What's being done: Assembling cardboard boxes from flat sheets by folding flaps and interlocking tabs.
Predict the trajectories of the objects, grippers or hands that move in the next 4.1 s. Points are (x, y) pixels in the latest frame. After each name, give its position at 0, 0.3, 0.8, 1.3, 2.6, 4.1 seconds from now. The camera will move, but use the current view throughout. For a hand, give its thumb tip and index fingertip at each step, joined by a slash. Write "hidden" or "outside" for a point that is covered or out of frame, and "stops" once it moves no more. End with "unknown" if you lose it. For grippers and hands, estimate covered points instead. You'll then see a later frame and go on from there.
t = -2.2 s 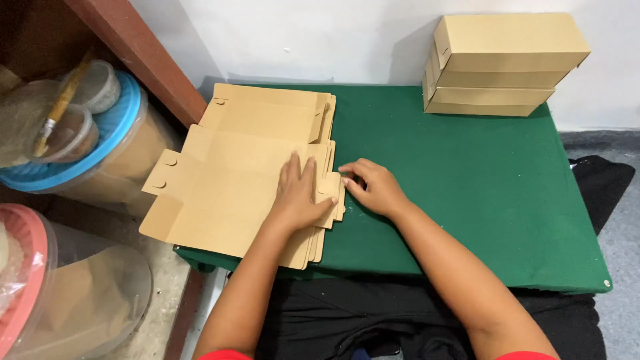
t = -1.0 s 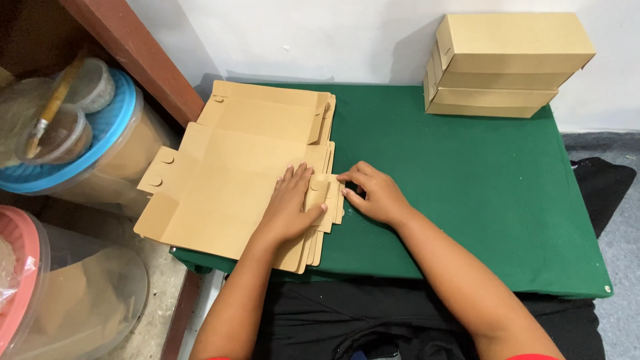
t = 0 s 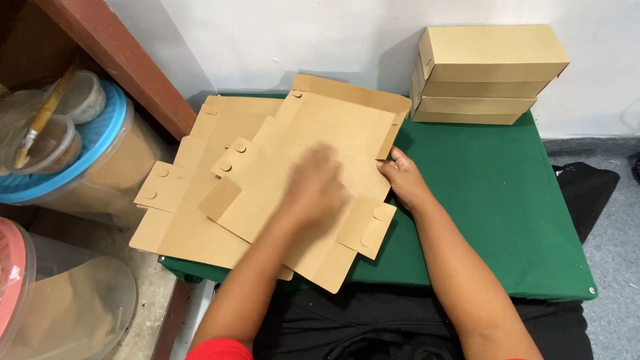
brown cardboard box blank with folded flaps: (312, 180) (322, 177) (345, 165) (349, 163) (348, 149) (359, 169)
left hand: (341, 186)/(333, 152) (270, 149)/(258, 142) (275, 145)/(264, 134) (322, 198)/(310, 167) (313, 181)/(319, 162) (342, 165)/(328, 168)
right hand: (377, 164)/(376, 140) (381, 158)/(386, 132) (414, 145)/(417, 122) (362, 255)/(348, 202) (401, 181)/(406, 157) (374, 168)/(393, 175)

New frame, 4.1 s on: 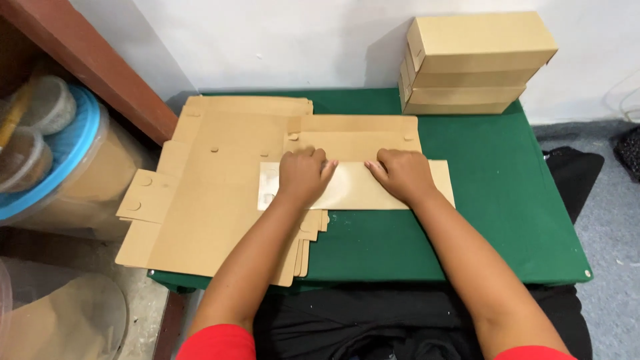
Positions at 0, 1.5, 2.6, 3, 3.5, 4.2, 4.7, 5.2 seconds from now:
left hand: (335, 162)/(320, 166) (333, 173)/(329, 154) (340, 191)/(336, 166) (358, 205)/(343, 172) (336, 193)/(323, 165) (348, 185)/(339, 161) (324, 184)/(317, 163) (339, 178)/(329, 159)
right hand: (368, 163)/(387, 170) (398, 160)/(405, 139) (371, 187)/(381, 157) (348, 197)/(357, 167) (370, 192)/(385, 160) (380, 176)/(397, 149) (410, 169)/(431, 146) (391, 175)/(411, 149)

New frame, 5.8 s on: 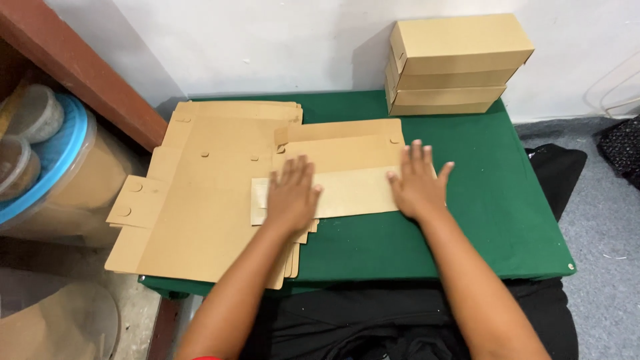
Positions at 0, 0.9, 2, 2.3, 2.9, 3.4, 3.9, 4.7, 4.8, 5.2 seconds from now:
left hand: (320, 186)/(310, 166) (335, 193)/(330, 169) (316, 189)/(302, 167) (345, 197)/(340, 173) (350, 194)/(344, 170) (339, 191)/(327, 167) (342, 188)/(329, 164) (316, 188)/(310, 166) (309, 187)/(301, 166) (332, 191)/(329, 168)
right hand: (390, 174)/(406, 150) (354, 188)/(372, 160) (375, 186)/(392, 158) (341, 191)/(355, 164) (347, 186)/(364, 159) (354, 184)/(369, 159) (360, 179)/(378, 156) (388, 176)/(404, 152) (393, 174)/(412, 150) (368, 179)/(381, 155)

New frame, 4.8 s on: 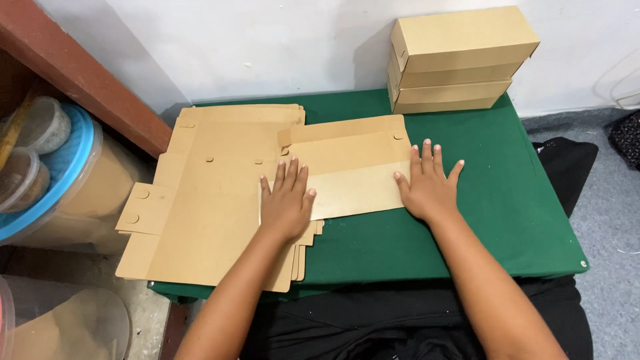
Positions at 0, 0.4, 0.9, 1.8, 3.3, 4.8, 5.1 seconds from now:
brown cardboard box blank with folded flaps: (350, 168) (349, 169) (350, 169) (354, 170) (327, 163) (318, 196) (325, 189)
flat brown die-cut cardboard sheet: (214, 194) (214, 194) (214, 194) (214, 194) (244, 205) (220, 185) (220, 185)
left hand: (312, 190)/(304, 169) (335, 193)/(332, 170) (355, 197)/(349, 172) (321, 152)/(314, 125) (259, 179)/(273, 180) (214, 161)/(214, 158) (256, 175)/(259, 160)
right hand: (397, 175)/(416, 150) (372, 181)/(384, 155) (359, 184)/(371, 158) (366, 190)/(371, 166) (381, 184)/(386, 152) (386, 171)/(390, 155) (410, 139)/(410, 136)

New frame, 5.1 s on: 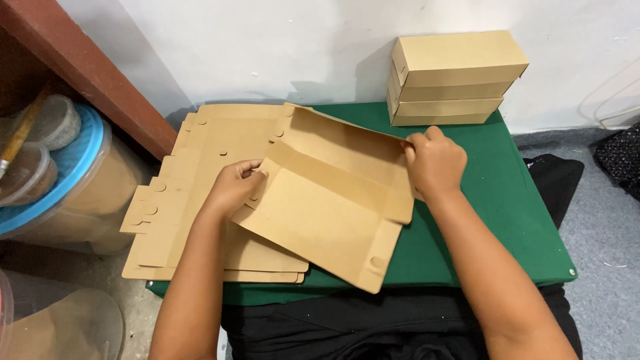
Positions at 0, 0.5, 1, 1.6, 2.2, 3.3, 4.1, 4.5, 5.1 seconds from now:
brown cardboard box blank with folded flaps: (330, 192) (340, 193) (342, 180) (317, 151) (316, 148) (318, 150) (319, 147) (320, 144) (318, 141)
left hand: (264, 176)/(267, 162) (265, 205)/(259, 173) (268, 194)/(270, 172) (250, 183)/(248, 166) (316, 195)/(313, 178) (317, 186)/(315, 169) (317, 184)/(315, 165) (334, 204)/(329, 202) (323, 192)/(322, 196)
right hand: (412, 147)/(412, 144) (372, 175)/(367, 163) (360, 262)/(345, 203) (348, 201)/(341, 194) (348, 206)/(345, 197) (364, 177)/(354, 153) (342, 212)/(344, 194) (343, 201)/(346, 198) (340, 194)/(345, 192)

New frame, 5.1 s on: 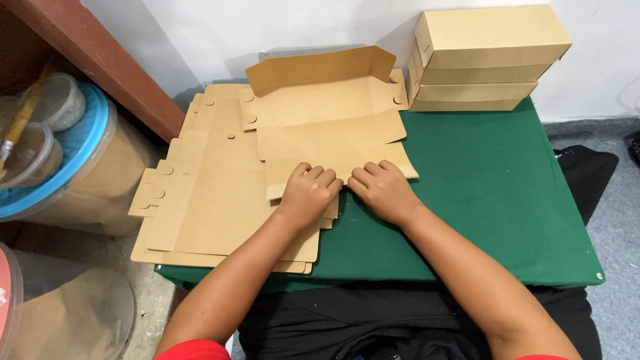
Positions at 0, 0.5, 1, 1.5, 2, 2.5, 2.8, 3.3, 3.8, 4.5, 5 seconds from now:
brown cardboard box blank with folded flaps: (330, 127) (330, 118) (329, 121) (322, 128) (320, 122) (319, 129) (321, 134) (326, 127) (337, 155) stops
left hand: (334, 181)/(332, 186) (317, 187)/(312, 182) (316, 189)/(316, 175) (311, 174)/(305, 174) (287, 167)/(288, 156) (309, 194)/(312, 177) (313, 208)/(313, 187) (310, 184)/(304, 180) (323, 163)/(309, 166) (325, 168)/(328, 145) (338, 164)/(332, 140)
right hand: (351, 184)/(356, 182) (373, 176)/(376, 180) (369, 184)/(376, 184) (346, 187)/(360, 188) (375, 156)/(375, 160) (364, 175)/(370, 159) (354, 206)/(355, 185) (369, 176)/(366, 176) (375, 158)/(380, 163) (356, 168)/(354, 165) (340, 167)/(336, 146)

